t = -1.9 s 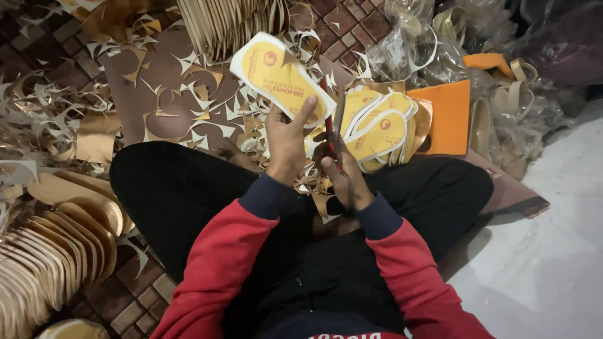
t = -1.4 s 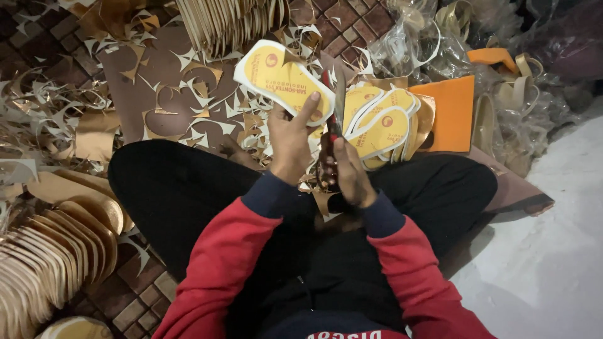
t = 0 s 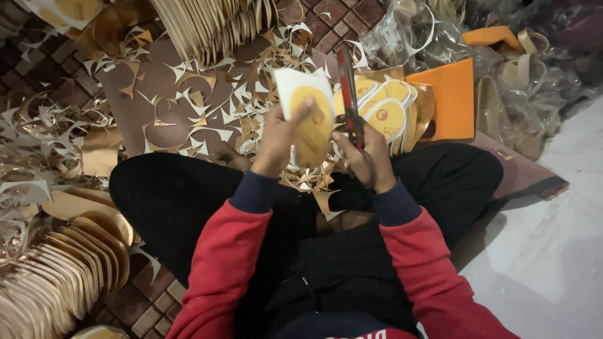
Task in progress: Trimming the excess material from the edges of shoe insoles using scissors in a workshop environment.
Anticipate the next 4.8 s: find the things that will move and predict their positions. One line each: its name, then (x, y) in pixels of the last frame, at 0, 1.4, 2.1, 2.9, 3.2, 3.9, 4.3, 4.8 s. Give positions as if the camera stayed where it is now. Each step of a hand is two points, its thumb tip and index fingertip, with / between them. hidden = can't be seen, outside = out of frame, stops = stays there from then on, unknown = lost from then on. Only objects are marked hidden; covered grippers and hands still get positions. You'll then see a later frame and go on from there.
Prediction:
red-bladed scissors: (352, 115) (345, 126) (340, 120) (340, 120) (344, 124) (385, 103) (409, 108) (397, 109)
yellow insole with white edge: (307, 116) (307, 130) (283, 108) (286, 99) (293, 100) (338, 105) (337, 113) (337, 113)
left hand: (312, 100)/(310, 110) (324, 111)/(313, 115) (343, 110)/(326, 95) (297, 93)/(289, 83) (309, 101)/(303, 90) (345, 136)/(325, 109) (311, 144)/(303, 135) (320, 142)/(306, 128)
right hand: (336, 135)/(338, 126) (347, 135)/(338, 155) (335, 134)/(331, 147) (345, 128)/(330, 149) (344, 133)/(339, 155) (358, 122)/(364, 119) (386, 119)/(398, 111) (373, 115)/(384, 113)

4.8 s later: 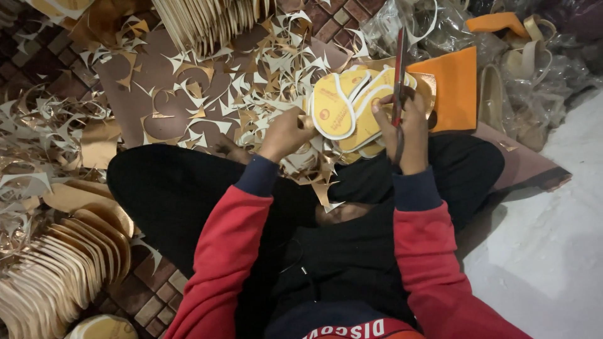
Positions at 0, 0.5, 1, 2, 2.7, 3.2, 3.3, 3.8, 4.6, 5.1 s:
red-bladed scissors: (398, 99) (394, 95) (350, 113) (336, 112) (353, 119) (351, 107) (359, 105) (347, 109) (327, 111) (356, 106)
yellow insole with white edge: hidden (291, 84) (301, 111) (311, 126) (296, 139) (295, 116) (294, 107) (320, 92) (276, 79) (292, 82)
left hand: (319, 133)/(305, 119) (300, 107)/(285, 83) (307, 91)/(304, 85) (323, 95)/(313, 97) (320, 120)/(316, 113) (308, 92)/(296, 85) (296, 81)/(282, 76) (319, 116)/(313, 93) (308, 79)/(296, 76) (323, 102)/(312, 92)
right hand: (373, 105)/(384, 103) (368, 106)/(378, 102) (347, 128)/(333, 124) (325, 120)/(314, 136) (358, 125)/(356, 148) (349, 120)/(337, 124) (353, 115)/(340, 120) (342, 126)/(330, 128) (331, 124)/(314, 143) (352, 109)/(342, 130)

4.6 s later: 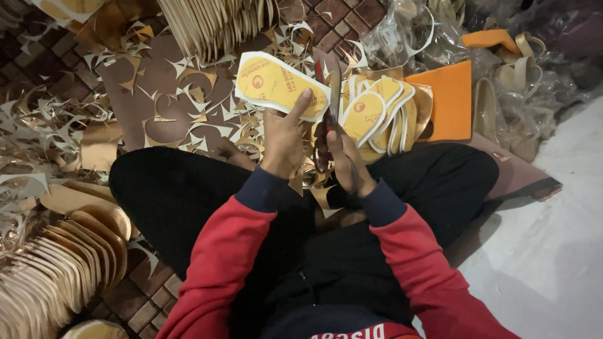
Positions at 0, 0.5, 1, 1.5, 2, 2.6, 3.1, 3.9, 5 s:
red-bladed scissors: (330, 119) (359, 114) (342, 127) (338, 122) (347, 124) (339, 119) (337, 114) (350, 132) (385, 109)
yellow insole with white edge: (282, 87) (297, 90) (308, 120) (307, 122) (313, 135) (284, 99) (283, 97) (295, 102) (351, 132)
left hand: (313, 87)/(301, 84) (327, 109)/(316, 100) (312, 90)/(308, 101) (315, 91)/(314, 100) (331, 114)/(321, 120) (325, 102)/(327, 98) (293, 90)/(296, 83) (310, 107)/(305, 94) (336, 130)/(339, 117)
right hand: (334, 131)/(316, 149) (354, 117)/(344, 138) (332, 137)/(326, 130) (338, 129)/(326, 148) (348, 128)/(335, 147) (334, 132)/(331, 149) (344, 122)/(325, 142) (355, 140)/(353, 163) (358, 122)/(373, 118)

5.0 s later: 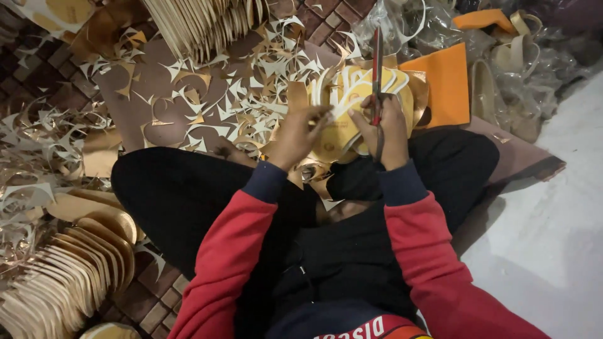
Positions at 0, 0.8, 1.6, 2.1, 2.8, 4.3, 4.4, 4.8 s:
red-bladed scissors: (377, 97) (330, 119) (334, 105) (347, 107) (323, 109) (326, 115) (328, 111) (335, 115)
yellow insole with white edge: hidden (289, 108) (297, 115) (283, 121) (271, 91) (300, 127) (304, 127) (297, 135)
left hand: (329, 121)/(332, 108) (299, 91)/(292, 87) (315, 96)/(305, 97) (309, 100)/(304, 98) (285, 82)/(281, 75) (306, 97)/(301, 94) (308, 96)/(302, 93) (315, 110)/(309, 107)
right hand: (351, 112)/(366, 107) (320, 136)/(317, 129) (338, 112)/(328, 138) (350, 122)/(351, 143) (323, 115)/(315, 137) (322, 128)/(313, 128) (324, 123)/(314, 130) (339, 124)/(335, 144)

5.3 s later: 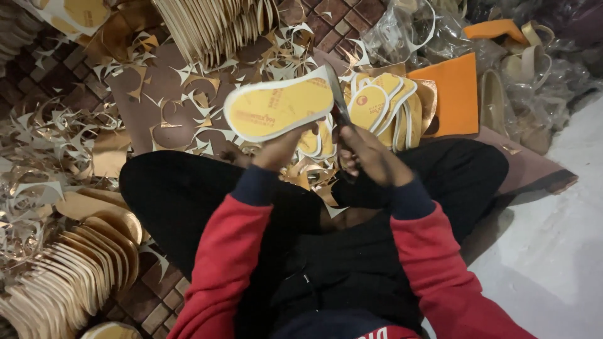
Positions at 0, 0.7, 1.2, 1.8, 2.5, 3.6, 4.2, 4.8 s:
red-bladed scissors: (341, 118) (333, 115) (340, 119) (368, 101) (406, 91) (444, 83) (434, 86) (380, 100)
yellow insole with white edge: (279, 105) (280, 94) (289, 91) (304, 104) (353, 118) (353, 118) hidden hidden
large yellow insole with white edge: hidden hidden hidden hidden hidden hidden (382, 87) (315, 107)
left hand: (327, 128)/(321, 111) (304, 94)/(295, 82) (310, 96)/(298, 82) (329, 120)/(315, 102) (318, 126)/(302, 115) (330, 122)/(319, 108) (368, 147)/(349, 93) (305, 86)/(311, 89)
right hand: (345, 129)/(337, 146) (335, 120)/(323, 137) (343, 126)/(335, 150) (354, 114)/(355, 122) (380, 99)/(390, 101) (437, 92)/(441, 101) (404, 106)/(415, 99) (386, 108)/(361, 118)

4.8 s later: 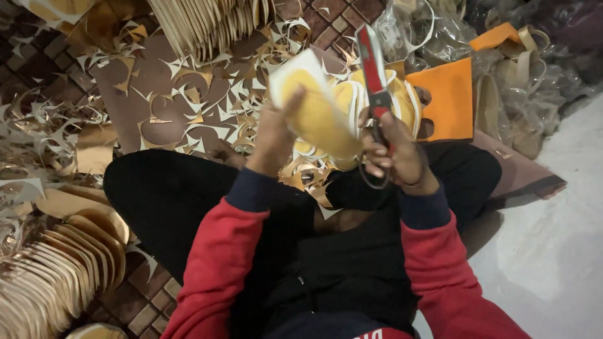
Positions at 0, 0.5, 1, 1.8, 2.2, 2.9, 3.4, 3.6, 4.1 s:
red-bladed scissors: (380, 104) (332, 126) (333, 116) (331, 119) (325, 114) (338, 119) (350, 114) (332, 128) (334, 118)
large yellow insole with white edge: (313, 108) (297, 122) (300, 133) (261, 98) (271, 94) (285, 100) (304, 110) (298, 127) (303, 135)
left hand: (303, 86)/(308, 89) (307, 88)/(300, 96) (316, 100)/(305, 106) (307, 101)/(296, 81) (280, 84)/(282, 77) (305, 101)/(300, 87) (312, 92)/(309, 92) (296, 86)/(295, 85) (310, 97)/(306, 100)
right hand: (386, 112)/(359, 121) (317, 144)/(319, 147) (334, 124)/(323, 148) (322, 139)/(322, 151) (330, 122)/(316, 143) (344, 128)/(334, 152) (329, 137)/(336, 130) (324, 142)/(323, 146) (335, 129)/(320, 135)

